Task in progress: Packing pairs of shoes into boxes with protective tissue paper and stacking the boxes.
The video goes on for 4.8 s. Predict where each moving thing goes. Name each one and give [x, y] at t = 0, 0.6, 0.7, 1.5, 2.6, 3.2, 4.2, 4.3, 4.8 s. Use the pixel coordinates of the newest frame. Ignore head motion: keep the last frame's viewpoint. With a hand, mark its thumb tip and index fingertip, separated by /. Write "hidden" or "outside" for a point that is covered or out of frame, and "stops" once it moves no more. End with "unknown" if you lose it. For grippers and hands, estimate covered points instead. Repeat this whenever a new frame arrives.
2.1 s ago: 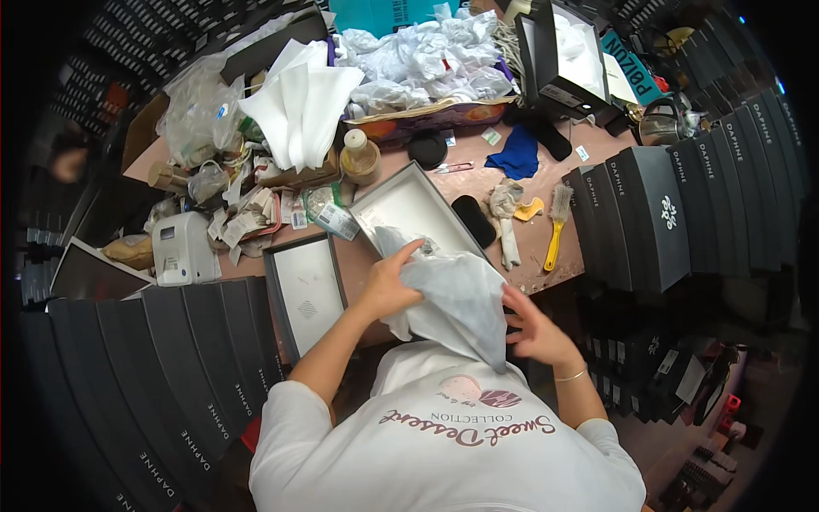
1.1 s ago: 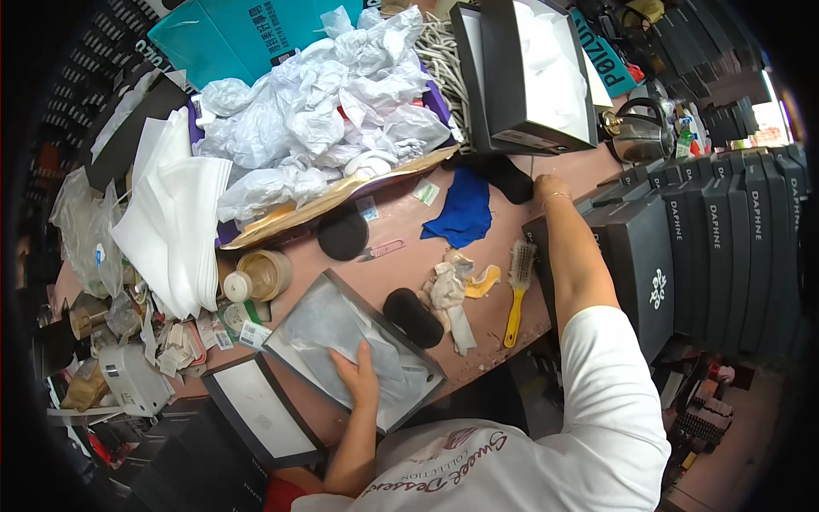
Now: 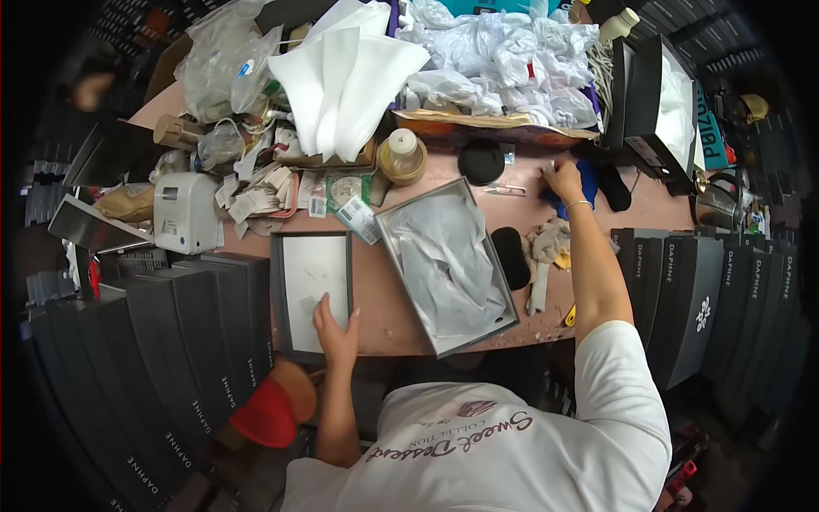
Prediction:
grey shoe box base: [445, 266] [445, 266] [445, 266] [436, 305] hidden hidden hidden hidden hidden
grey Daphne shoe box lid: [315, 292] [458, 294] [476, 273] [450, 299] hidden hidden hidden hidden hidden
small greenish sachet: [546, 166] hidden hidden hidden [482, 266] stops
left hand: [352, 312]/[331, 299] [420, 333]/[414, 326] [445, 314]/[420, 280] [402, 332]/[415, 304] unknown
right hand: [544, 169]/[551, 165] [492, 311]/[513, 256] [505, 278]/[525, 238] [490, 329]/[503, 278] unknown

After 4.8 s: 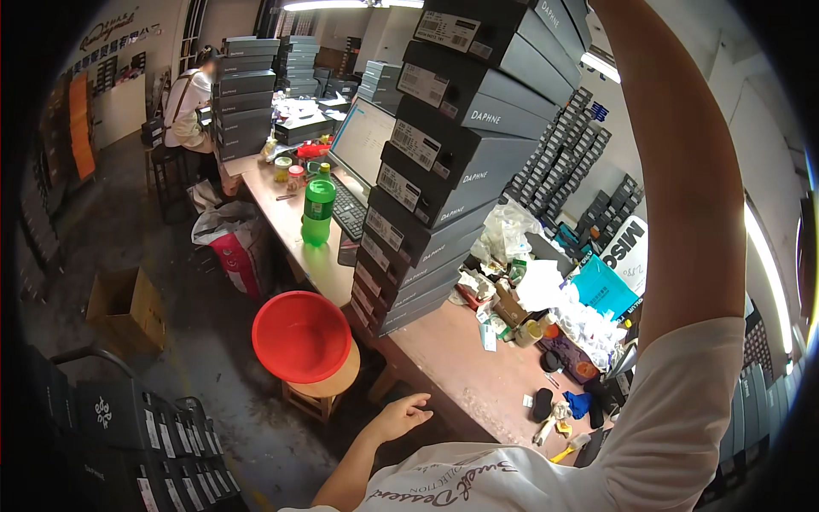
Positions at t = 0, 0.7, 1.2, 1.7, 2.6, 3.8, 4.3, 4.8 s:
grey shoe box base: hidden [607, 306] [489, 400] [503, 384] stops
grey shoe box lid with white emblem: hidden [611, 257] [520, 386] [512, 340] [517, 317] stops
cream heeled sandal with ribbon: hidden hidden hidden [512, 382] [523, 372] [518, 348] [526, 347] [518, 340]
left hand: [428, 414]/[427, 396] [492, 294]/[520, 306] [475, 382]/[472, 391] [453, 348]/[444, 328] [495, 380]/[493, 390] [496, 372]/[499, 390] [495, 375]/[497, 392] [487, 357]/[485, 369]
right hand: outside [633, 342]/[657, 331] [502, 422]/[502, 427] [464, 395]/[472, 379] [523, 400]/[521, 396] [489, 388]/[492, 369] [491, 392]/[502, 375] [501, 397]/[509, 388]

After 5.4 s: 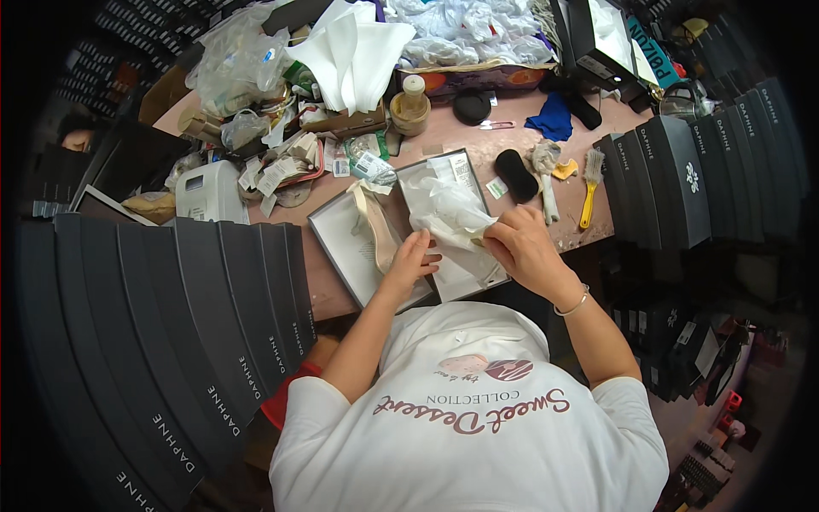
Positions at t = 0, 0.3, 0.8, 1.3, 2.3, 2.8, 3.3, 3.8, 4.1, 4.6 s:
cream heeled sandal with ribbon: [458, 228] [450, 238] [540, 163] [439, 280] [361, 275] [364, 283] [327, 268] [399, 250] [383, 246] [429, 226]
translucent white shoe bag: [450, 211] [472, 209] [364, 100] [371, 147] stops
white tissue paper sheet: hidden [451, 209] [451, 209] [451, 209] [456, 205] [389, 231] [377, 221] [435, 197] [435, 220] [459, 203]
left hand: [425, 229]/[437, 236] [408, 206]/[433, 199] [328, 134]/[332, 124] [412, 248]/[423, 224] [348, 267]/[366, 251] [345, 263]/[362, 255] [313, 259]/[328, 247] [388, 242]/[402, 231] [374, 240]/[390, 230] [426, 223]/[435, 219]
right hand: [491, 244]/[493, 239] [498, 266]/[498, 261] [601, 197]/[605, 196] [479, 291]/[481, 278] [488, 202]/[490, 184] [439, 254]/[433, 241] [449, 249]/[445, 219] [454, 226]/[457, 202] [441, 231]/[446, 218] [486, 239]/[483, 221]

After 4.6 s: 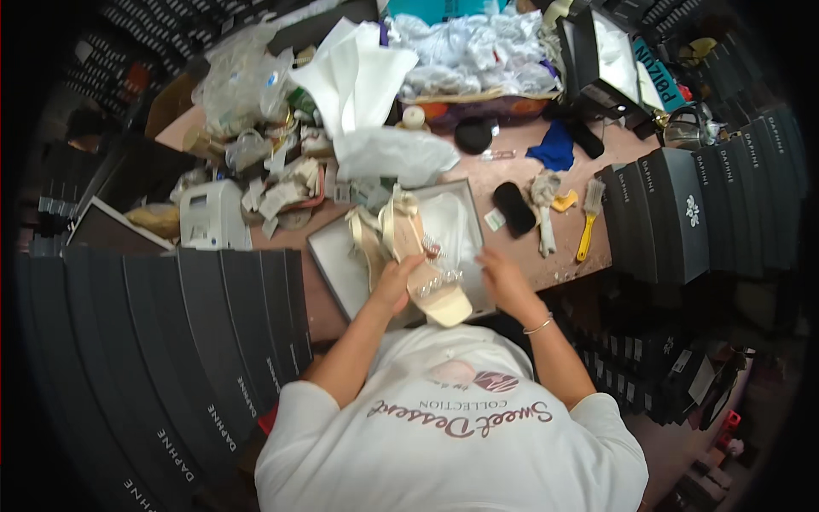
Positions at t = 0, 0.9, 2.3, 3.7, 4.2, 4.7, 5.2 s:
cream heeled sandal with ribbon: [365, 243] [377, 262] [357, 286] [365, 280] stops
cream heeled sandal with ribbon: [422, 260] [439, 259] [427, 261] [422, 274] [442, 275] [451, 282] [473, 277]
left hand: [420, 256]/[430, 251] [379, 266]/[379, 258] [387, 293]/[370, 271] [413, 288]/[413, 267] [433, 314]/[430, 283] [463, 308]/[457, 302] [474, 256]/[480, 266]
right hand: [479, 272]/[478, 254] [420, 316]/[417, 311] [368, 318]/[360, 298] [441, 308]/[429, 292] [464, 310]/[451, 302] [464, 332]/[478, 307] [464, 320]/[471, 306]

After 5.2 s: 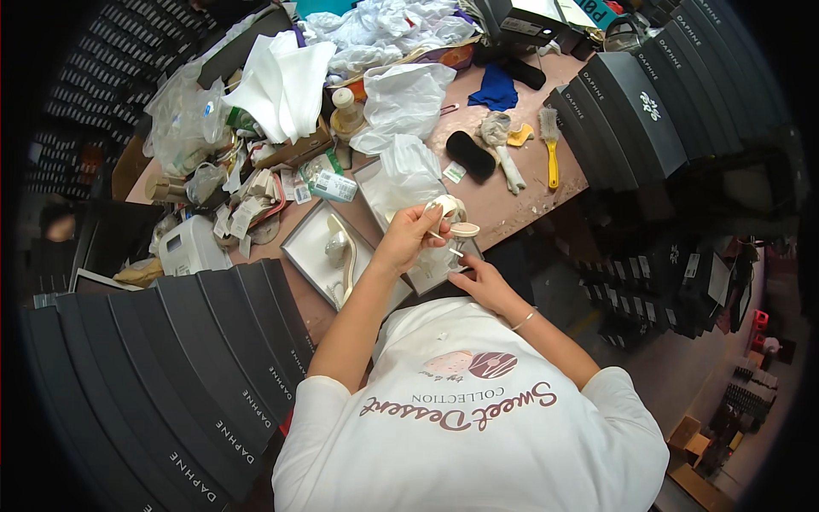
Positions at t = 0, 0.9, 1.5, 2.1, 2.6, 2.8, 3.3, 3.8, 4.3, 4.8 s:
cream heeled sandal with ribbon: [444, 228] [465, 227] [444, 243] [440, 244] [441, 238] [456, 251] [457, 253] [455, 250] [449, 254] [448, 248]
left hand: [437, 206]/[447, 215] [449, 206]/[465, 211] [434, 273]/[441, 284] [423, 234]/[437, 230] [426, 240]/[430, 233] [395, 261]/[407, 262] [443, 268]/[441, 247] [471, 251]/[467, 252] [456, 263]/[461, 263] [460, 275]/[464, 271]
right hand: [450, 275]/[455, 261] [467, 272]/[473, 265] [508, 208]/[520, 206] [451, 230]/[442, 238] [456, 250]/[457, 246] [474, 255]/[475, 251] [482, 236]/[490, 243] [492, 223]/[505, 228] [545, 205]/[551, 208] [556, 210]/[555, 209]

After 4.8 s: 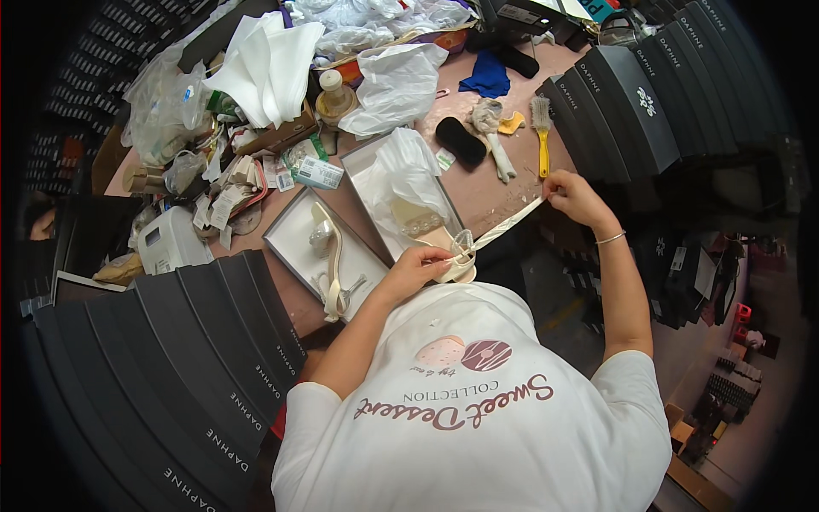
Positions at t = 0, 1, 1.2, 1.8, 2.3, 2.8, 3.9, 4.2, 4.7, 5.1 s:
left hand: [450, 266]/[453, 261] [444, 269]/[450, 262] [448, 277]/[450, 265] [436, 274]/[438, 281] [432, 269]/[438, 271] [426, 266]/[436, 275] [425, 299]/[431, 269] [427, 298]/[432, 268] [443, 278]/[442, 285] [431, 271]/[433, 281]
right hand: [549, 200]/[547, 199] [508, 256]/[514, 254] [518, 257]/[519, 254] [504, 257]/[508, 261] [473, 255]/[469, 240] [457, 275]/[447, 270] [465, 280]/[462, 272] [464, 280]/[460, 272] [462, 279]/[462, 275] [469, 264]/[464, 241]

